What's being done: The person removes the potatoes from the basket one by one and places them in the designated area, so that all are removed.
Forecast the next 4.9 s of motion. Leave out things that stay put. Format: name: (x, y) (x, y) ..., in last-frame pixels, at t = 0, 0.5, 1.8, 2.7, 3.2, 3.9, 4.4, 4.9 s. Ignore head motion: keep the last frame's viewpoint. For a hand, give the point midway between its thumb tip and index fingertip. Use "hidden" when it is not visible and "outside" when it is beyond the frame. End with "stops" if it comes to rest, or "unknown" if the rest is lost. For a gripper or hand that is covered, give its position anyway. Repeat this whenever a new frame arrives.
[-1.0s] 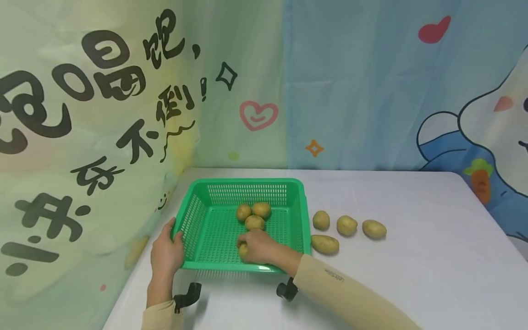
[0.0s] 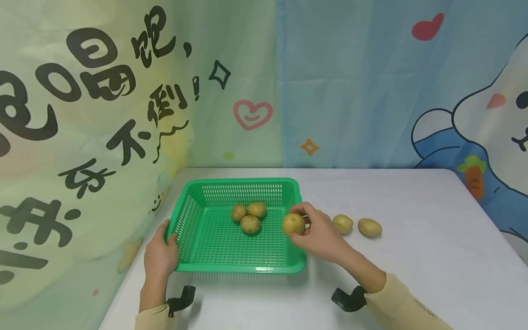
round yellow potato: (294, 225) (335, 234) (351, 247) stops
right hand: (296, 222) (337, 230) (352, 242) (358, 228) (326, 206) (266, 200) (250, 211) (253, 224)

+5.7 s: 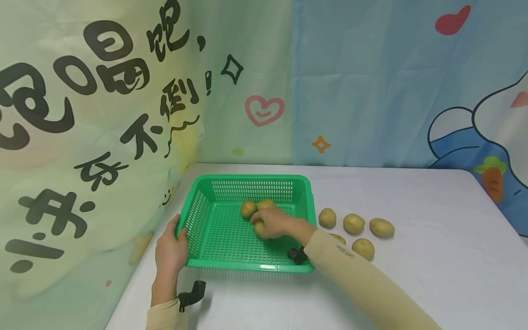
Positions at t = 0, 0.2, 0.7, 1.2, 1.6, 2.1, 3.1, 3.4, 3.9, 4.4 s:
oval speckled potato: (261, 228) (261, 225) (283, 212) (317, 219) (335, 245) (338, 266) (333, 273) (334, 273) (334, 277) (334, 277)
right hand: (265, 227) (264, 223) (282, 210) (315, 217) (334, 241) (337, 259) (331, 267) (333, 266) (340, 260) (328, 243)

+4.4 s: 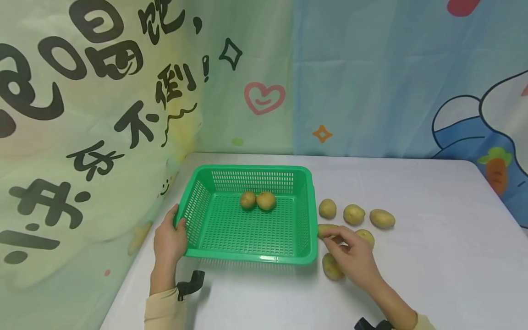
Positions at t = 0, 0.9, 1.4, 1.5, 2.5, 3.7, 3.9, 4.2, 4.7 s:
right hand: (328, 235) (279, 205) (278, 211) (277, 207) (267, 201) (269, 210) (269, 209) (269, 207) (265, 203)

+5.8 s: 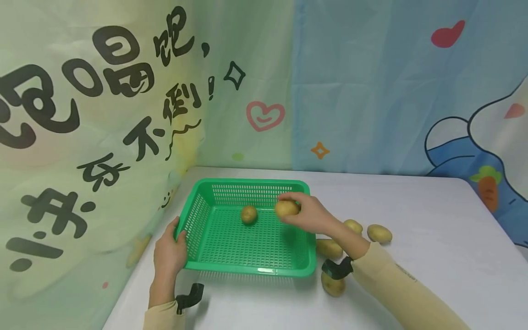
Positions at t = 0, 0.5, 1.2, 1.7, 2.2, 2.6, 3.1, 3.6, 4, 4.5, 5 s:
plump yellow potato: (286, 210) (315, 215) (349, 245) (356, 269) (357, 279) stops
right hand: (286, 206) (313, 211) (347, 238) (353, 263) (354, 273) (355, 277) (357, 275) (358, 277) (359, 275) (366, 256) (329, 222)

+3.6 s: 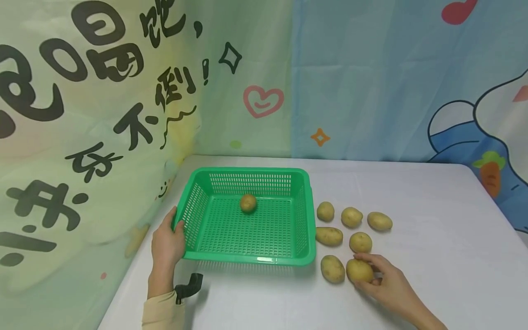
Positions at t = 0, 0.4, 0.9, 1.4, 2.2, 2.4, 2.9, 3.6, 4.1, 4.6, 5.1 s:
brownish potato: (248, 204) (248, 204) (248, 204) (248, 204) (248, 204) (248, 204) (248, 204) (248, 207) (252, 211) (251, 214) (258, 204)
right hand: (358, 267) (359, 264) (367, 245) (329, 212) (279, 189) (274, 189) (263, 196) (251, 207) (255, 210) (255, 213) (261, 203)

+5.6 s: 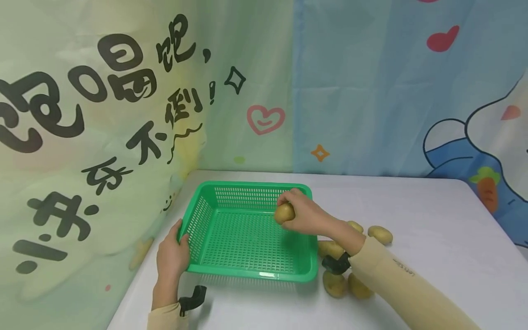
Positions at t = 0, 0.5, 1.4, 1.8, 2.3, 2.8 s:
brownish potato: (284, 214) (312, 216) (389, 254) (397, 274) (396, 285) (396, 282)
right hand: (285, 215) (313, 215) (385, 247) (393, 267) (391, 277) (394, 271)

